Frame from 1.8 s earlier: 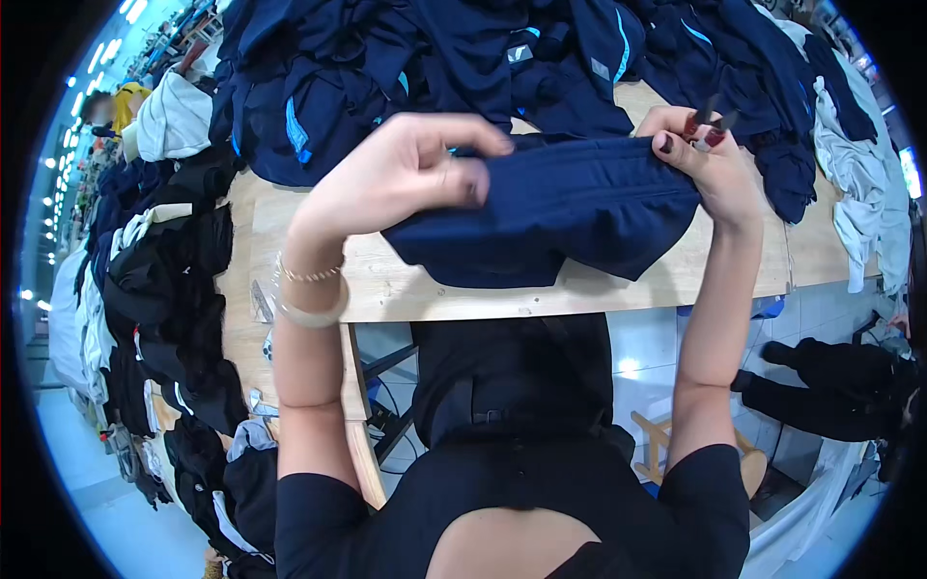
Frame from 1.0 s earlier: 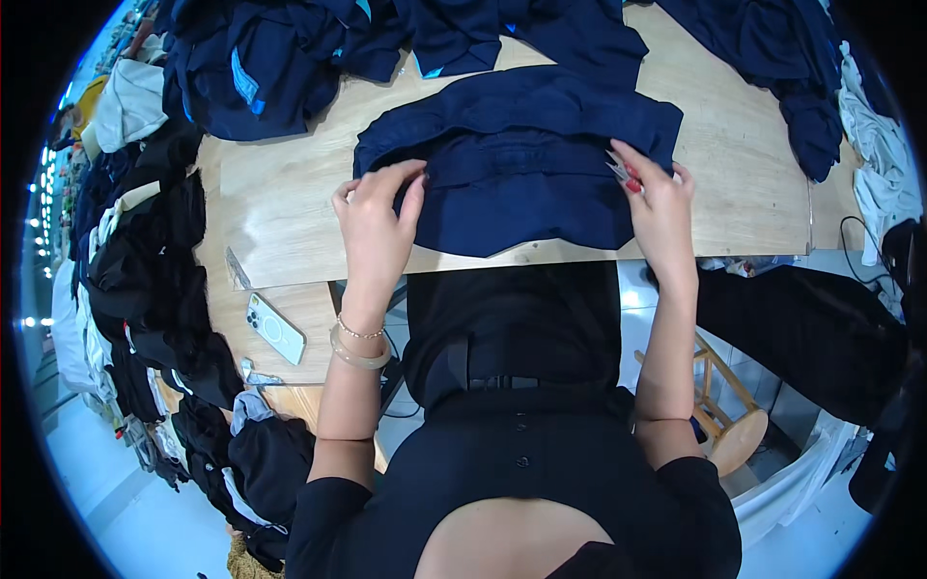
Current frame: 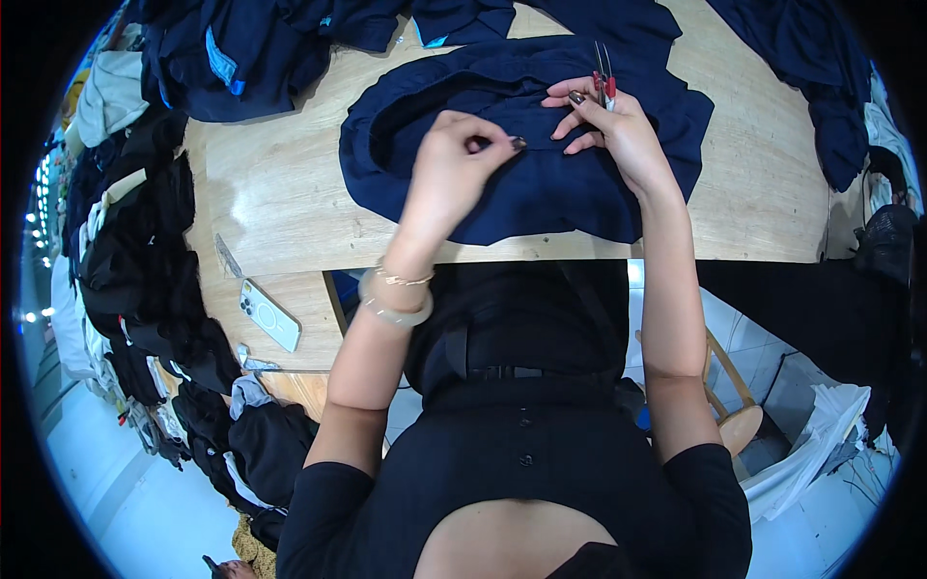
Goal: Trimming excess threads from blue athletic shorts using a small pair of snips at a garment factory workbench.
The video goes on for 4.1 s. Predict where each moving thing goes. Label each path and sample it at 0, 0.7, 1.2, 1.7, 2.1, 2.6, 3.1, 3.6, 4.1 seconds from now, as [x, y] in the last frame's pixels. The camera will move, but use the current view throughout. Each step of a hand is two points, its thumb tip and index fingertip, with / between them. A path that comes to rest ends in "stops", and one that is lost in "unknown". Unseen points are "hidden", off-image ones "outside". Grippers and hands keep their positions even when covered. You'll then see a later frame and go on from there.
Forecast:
red-handled thread snips: [604, 83] [600, 85] [600, 81] [597, 80] [598, 80] [601, 69] [563, 105] [563, 96] [573, 93]
left hand: [509, 149]/[502, 146] [487, 127]/[494, 129] [478, 130]/[465, 123] [438, 135]/[442, 136] [520, 138]/[505, 117] [497, 111]/[499, 104] [488, 100]/[491, 100] [502, 84]/[507, 81] [500, 82]/[503, 84]
right hand: [575, 93]/[553, 91] [573, 95]/[549, 93] [574, 93]/[550, 92] [568, 92]/[546, 90] [569, 92]/[547, 89] [587, 78]/[572, 78] [565, 114]/[571, 98] [567, 102]/[567, 89] [579, 98]/[578, 89]

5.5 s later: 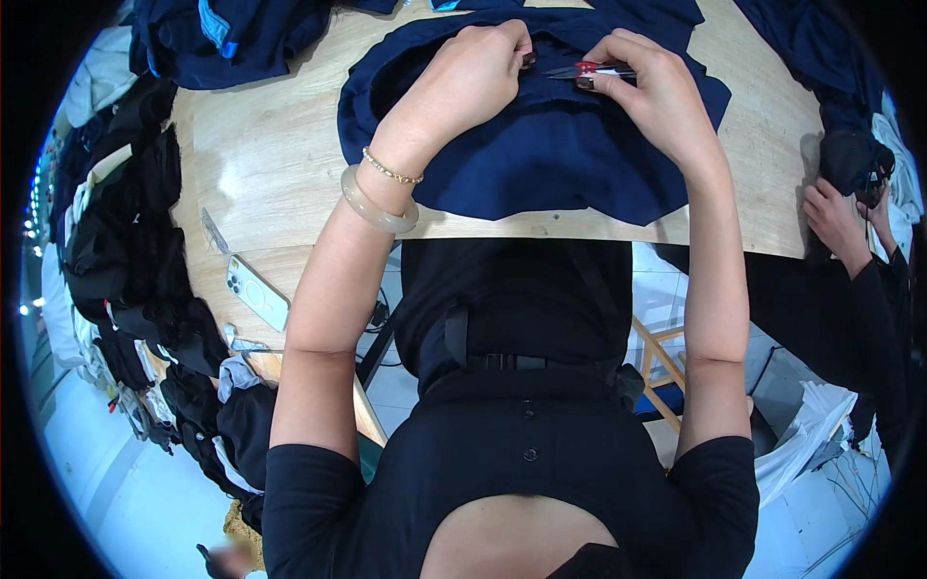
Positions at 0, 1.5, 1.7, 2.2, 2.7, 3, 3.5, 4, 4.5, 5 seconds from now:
red-handled thread snips: [585, 71] [648, 59] [642, 53] [592, 64] [573, 74] [563, 70] [616, 53] [599, 58] [600, 63] [596, 65]
left hand: [517, 52]/[518, 51] [456, 161]/[447, 161] [529, 116]/[503, 100] [487, 86]/[489, 84] [494, 58]/[497, 58] [494, 55]/[496, 53] [512, 126]/[533, 141] [523, 82]/[527, 94] [528, 85]/[522, 104] [526, 83]/[519, 107]
right hand: [594, 78]/[594, 67] [648, 69]/[644, 57] [640, 64]/[637, 52] [603, 80]/[596, 58] [577, 80]/[579, 64] [567, 78]/[571, 60] [619, 67]/[617, 42] [595, 75]/[603, 47] [594, 83]/[608, 54] [593, 86]/[604, 58]

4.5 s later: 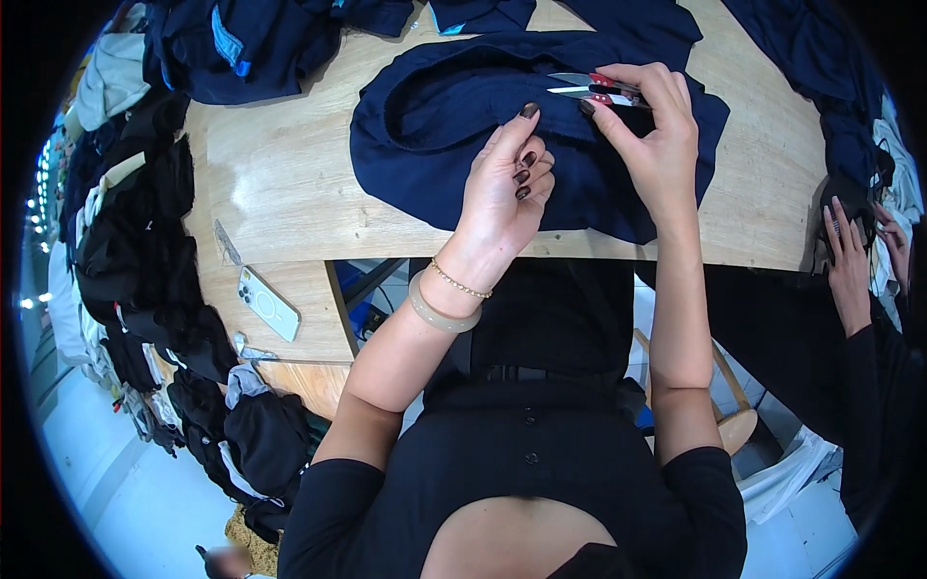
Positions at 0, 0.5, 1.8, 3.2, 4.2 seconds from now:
red-handled thread snips: [598, 88] [594, 90] [607, 67] [590, 87] [572, 95]
left hand: [529, 111]/[524, 129] [527, 109]/[520, 133] [526, 117]/[525, 93] [525, 110]/[521, 102] [520, 102]/[518, 93]
right hand: [593, 108]/[605, 79] [591, 111]/[602, 83] [616, 65]/[586, 78] [590, 102]/[605, 86] [579, 105]/[579, 79]

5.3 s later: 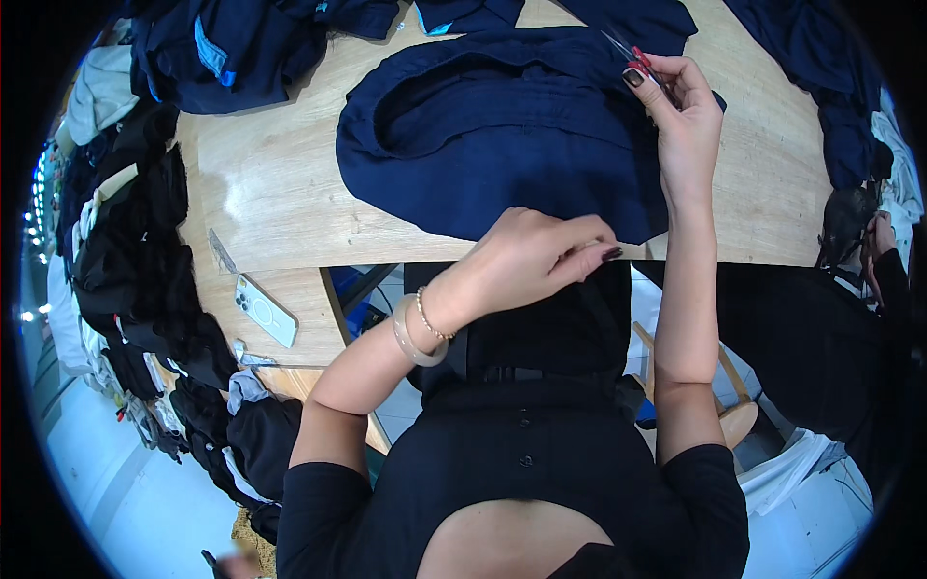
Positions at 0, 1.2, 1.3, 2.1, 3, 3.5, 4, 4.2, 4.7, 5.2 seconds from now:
red-handled thread snips: [636, 62] [572, 99] [572, 98] [546, 83] [686, 46] [647, 106] [648, 106] [646, 105] [645, 106] [653, 114]
left hand: [589, 248]/[596, 235] [508, 91]/[509, 88] [508, 90]/[509, 88] [513, 148]/[535, 162] [513, 103]/[546, 106] [511, 92]/[540, 92] [510, 93]/[543, 90] [513, 95]/[545, 93] [506, 92]/[541, 91] [507, 90]/[543, 95]
right hand: [630, 73]/[637, 65] [574, 107]/[586, 94] [573, 107]/[585, 94] [553, 91]/[557, 71] [664, 73]/[662, 63] [629, 125]/[665, 101] [634, 123]/[668, 104] [627, 124]/[661, 105] [627, 125]/[664, 104] [629, 137]/[666, 110]

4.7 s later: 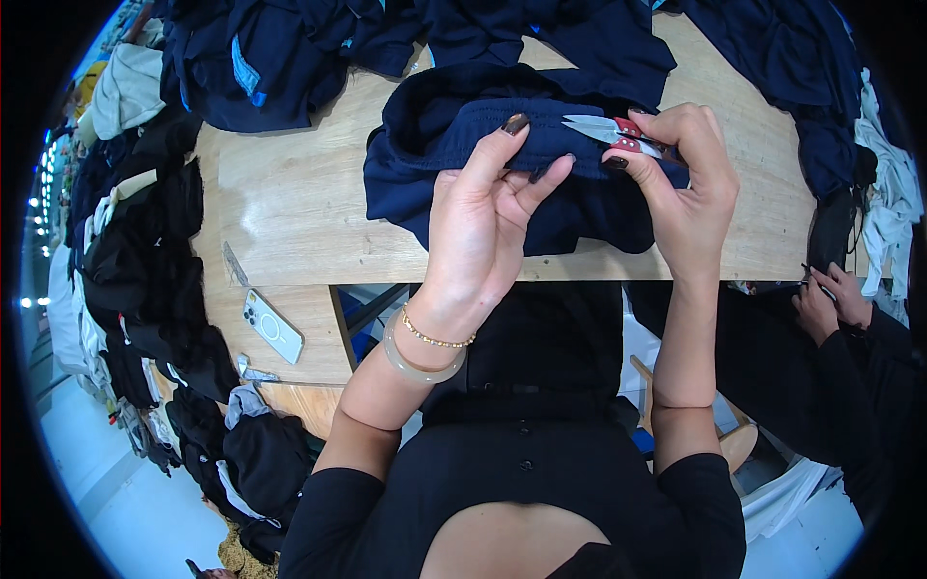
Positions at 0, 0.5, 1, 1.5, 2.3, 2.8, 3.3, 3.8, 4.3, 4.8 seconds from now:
red-handled thread snips: [621, 135] [628, 141] [621, 143] [620, 131] [735, 103] [709, 154] [615, 101] [609, 122] [575, 108] [561, 116]
left hand: [507, 126]/[535, 125] [507, 124]/[536, 128] [512, 128]/[544, 133] [508, 123]/[543, 126] [475, 114]/[519, 111] [457, 128]/[499, 120] [456, 141]/[491, 143] [467, 139]/[506, 155] [497, 151]/[507, 159] [471, 262]/[476, 270]
right hand: [606, 152]/[637, 132] [608, 162]/[639, 137] [605, 160]/[636, 136] [604, 150]/[637, 128] [689, 123]/[703, 94] [674, 142]/[663, 135] [572, 107]/[561, 101] [572, 133]/[566, 121] [552, 117]/[533, 119] [541, 120]/[524, 126]

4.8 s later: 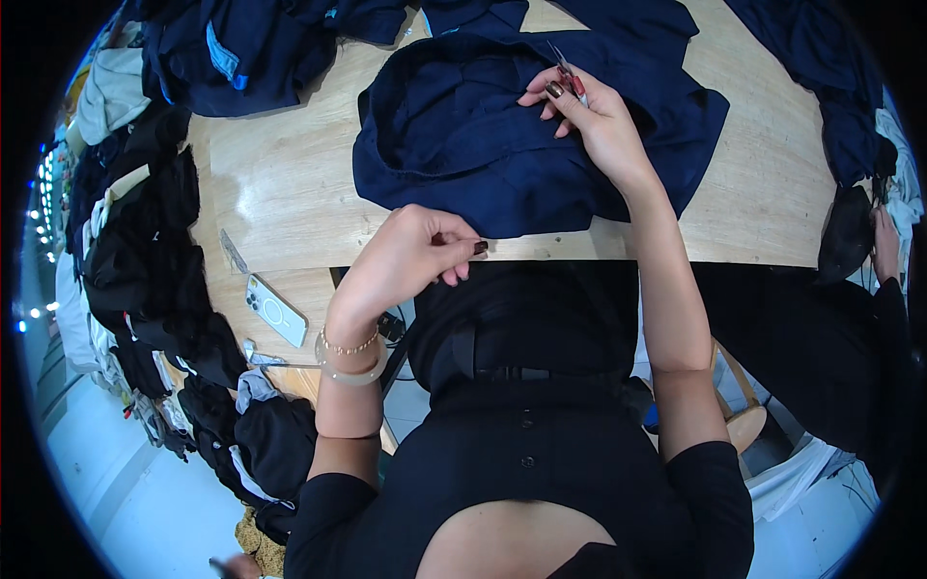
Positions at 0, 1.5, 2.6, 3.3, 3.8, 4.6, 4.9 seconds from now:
red-handled thread snips: [572, 81] [589, 76] [562, 107] [547, 103] [542, 103] stops
left hand: [476, 241]/[481, 249] [462, 155]/[471, 163] [472, 129]/[474, 137] [476, 91]/[480, 96] [479, 100]/[481, 106] stops
right hand: [550, 85]/[532, 91] [566, 82]/[545, 85] [555, 121]/[562, 103] [546, 113]/[552, 100] [537, 117]/[545, 100] stops

